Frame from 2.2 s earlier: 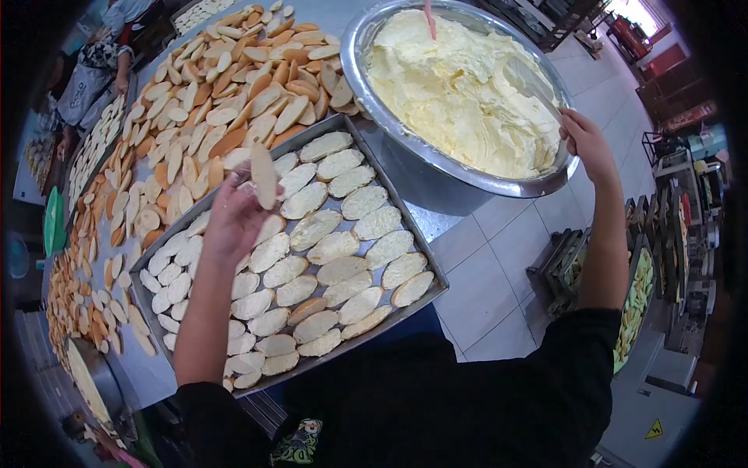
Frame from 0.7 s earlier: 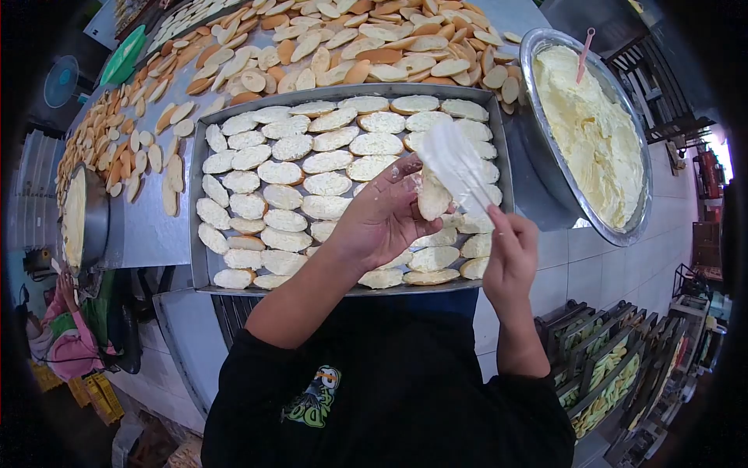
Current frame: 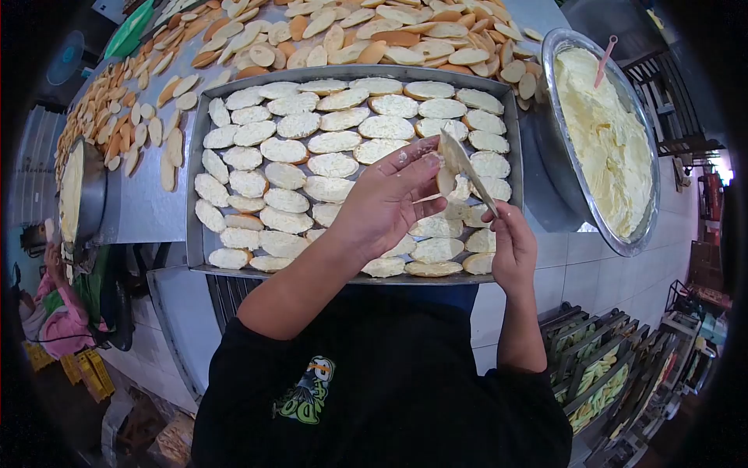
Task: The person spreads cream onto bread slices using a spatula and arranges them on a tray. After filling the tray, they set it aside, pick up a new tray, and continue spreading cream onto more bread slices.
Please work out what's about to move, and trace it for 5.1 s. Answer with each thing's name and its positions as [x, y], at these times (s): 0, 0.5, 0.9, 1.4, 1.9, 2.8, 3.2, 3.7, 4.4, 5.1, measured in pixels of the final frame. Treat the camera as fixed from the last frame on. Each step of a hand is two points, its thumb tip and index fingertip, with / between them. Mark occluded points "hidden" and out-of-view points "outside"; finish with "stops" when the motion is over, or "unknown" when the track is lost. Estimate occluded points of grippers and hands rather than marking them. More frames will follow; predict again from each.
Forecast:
oval bread slice: [446, 171] [445, 179] [435, 152] [417, 154] [246, 226] [244, 237] stops
flat spatula: [466, 171] [467, 175] [463, 192] [462, 226] [476, 194] [454, 194] [562, 165] [624, 196] [633, 212] [633, 212]
metal tray of creamed bread slices: [351, 173] [351, 173] [351, 173] [351, 173] [351, 173] [351, 173] [351, 173] [351, 173] [352, 169] [357, 197]
left hand: [424, 156]/[436, 145] [425, 168]/[435, 148] [421, 155]/[422, 137] [392, 157]/[415, 148] [245, 247]/[227, 212] [194, 268]/[192, 240] [205, 236]/[203, 204] [194, 238]/[176, 219] [193, 214]/[165, 192] [198, 216]/[176, 202]
right hand: [497, 221]/[488, 204] [498, 222]/[490, 205] [496, 230]/[486, 216] [510, 242]/[502, 230] [509, 240]/[498, 224] [494, 235]/[483, 219] [587, 228]/[588, 209] [644, 206]/[646, 204] [527, 201]/[527, 183] [520, 194]/[518, 187]

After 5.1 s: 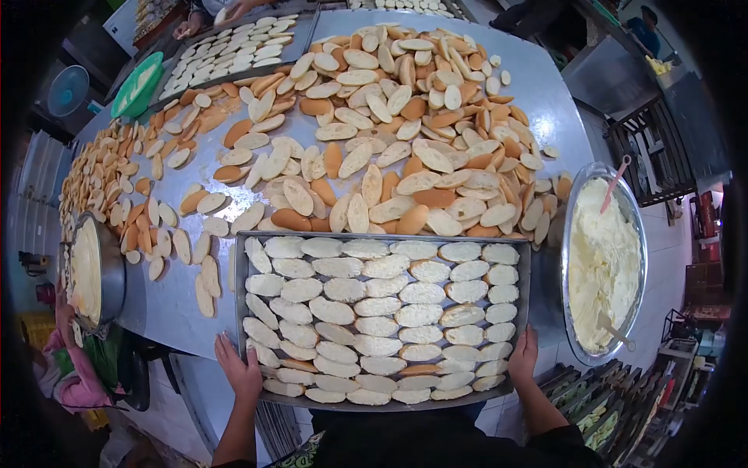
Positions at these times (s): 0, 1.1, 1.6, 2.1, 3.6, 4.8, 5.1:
metal tray of creamed bread slices: [383, 318] [385, 317] [347, 311] [575, 275] [658, 322] [685, 291] [685, 252]
left hand: [250, 351]/[223, 335] [241, 361]/[240, 369] [147, 372]/[153, 381] [333, 309]/[296, 335] [700, 253]/[693, 238] [702, 228]/[698, 220] [701, 192]/[697, 185]
right hand: [523, 334]/[523, 325] [529, 340]/[525, 344] [559, 360]/[564, 341] [688, 378]/[686, 368] [672, 418]/[668, 421] unknown

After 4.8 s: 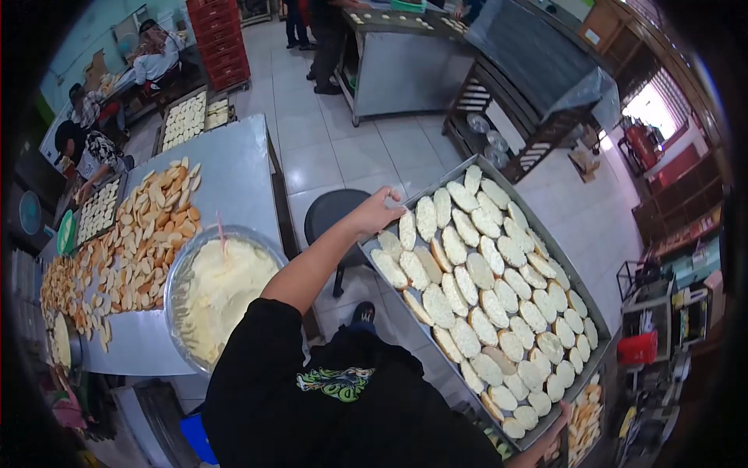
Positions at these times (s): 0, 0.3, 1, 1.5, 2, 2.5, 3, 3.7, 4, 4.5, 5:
metal tray of creamed bread slices: [489, 298] [484, 221] [453, 127] [400, 88] [352, 44] [289, 50] [244, 64] [201, 86] [193, 99] [193, 114] [193, 115]
black round rolling stool: [339, 222] [339, 222] [339, 222] [339, 222] [339, 222] [354, 221] [362, 230] stops
left hand: [405, 212]/[398, 204] [383, 161]/[378, 157] [332, 131]/[342, 121] [347, 114]/[341, 112] [311, 116]/[306, 132] [357, 196]/[364, 209] [365, 158]/[371, 169] [336, 120]/[344, 132] [359, 90]/[367, 98] [358, 80]/[366, 87] [355, 93]/[362, 102]
right hand: [566, 400]/[555, 388] [571, 335]/[560, 323] [541, 169]/[529, 163] [478, 102]/[467, 101] [415, 51]/[404, 51] [347, 37]/[338, 44] [287, 42]/[279, 47] [232, 62]/[228, 66] [223, 77]/[219, 82] [233, 98]/[231, 103] [245, 93]/[250, 97]

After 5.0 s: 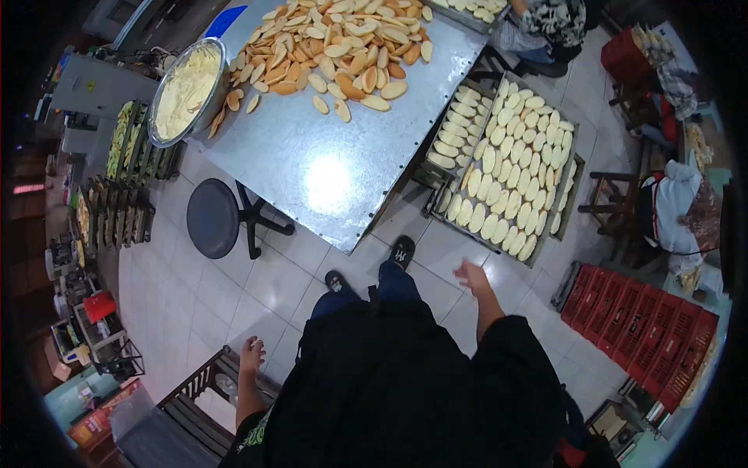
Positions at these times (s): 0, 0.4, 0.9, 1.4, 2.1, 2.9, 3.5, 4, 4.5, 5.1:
left hand: [260, 343]/[256, 338] [269, 363]/[263, 358] [267, 390]/[268, 389] [250, 388]/[253, 389] [211, 367]/[216, 366] [132, 300]/[139, 305] [105, 216]/[108, 220] [92, 149]/[94, 151] [114, 133]/[115, 139] [131, 82]/[132, 85]
right hand: [460, 261]/[455, 265] [424, 377]/[428, 372] [330, 373]/[336, 367] [246, 319]/[255, 317] [160, 288]/[166, 290] [92, 190]/[94, 186] [41, 173]/[39, 174] [68, 131]/[68, 130] [78, 83]/[78, 83] [91, 41]/[90, 40]

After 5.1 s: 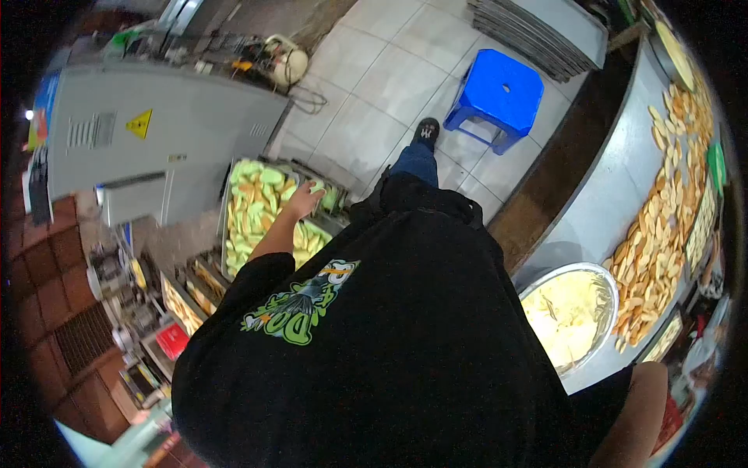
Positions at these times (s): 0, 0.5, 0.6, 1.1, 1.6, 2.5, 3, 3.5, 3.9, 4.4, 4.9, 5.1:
blue plastic stool: [497, 99] [497, 99] [497, 99] [497, 99] [497, 99] hidden hidden [535, 95] [516, 73] [543, 99] [586, 113] [586, 113]
left hand: [323, 192]/[313, 185] [363, 37]/[357, 35] [376, 26]/[370, 25] [415, 42]/[404, 36] [433, 28]/[412, 22] [563, 24]/[559, 17] [644, 80]/[644, 79] [629, 150]/[642, 154] [630, 144]/[643, 147] [629, 146]/[642, 148] [637, 151]/[650, 152] [649, 166]/[661, 164]
right hand: [476, 418]/[460, 419] [577, 79]/[552, 23] [594, 48]/outside unknown

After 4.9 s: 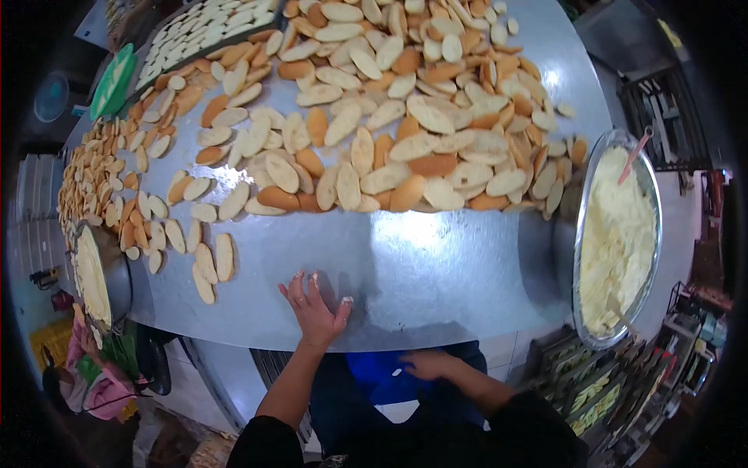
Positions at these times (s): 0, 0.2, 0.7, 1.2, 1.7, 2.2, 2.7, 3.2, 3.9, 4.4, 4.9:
empty metal tray: [228, 377] [228, 377] [228, 377] [228, 377] [228, 377] [228, 377] [228, 377] [251, 389] [251, 396] [249, 398] [255, 398]
left hand: [347, 295]/[314, 271] [334, 248]/[297, 226] [345, 234]/[313, 214] [346, 240]/[312, 214] [344, 238]/[309, 213] [341, 243]/[303, 217] [284, 370]/[249, 366] [267, 392]/[276, 386] [273, 405]/[275, 401] [269, 404]/[268, 401] [276, 403]/[286, 405]
right hand: [408, 369]/[400, 358] [416, 384]/[400, 382] [395, 7]/[394, 7] [362, 17]/outside [360, 57]/[374, 25] [382, 376]/[368, 371] [399, 346]/[384, 330] [398, 387]/[390, 370] [425, 386]/[415, 370] [418, 378]/[408, 362] [404, 382]/[394, 366]

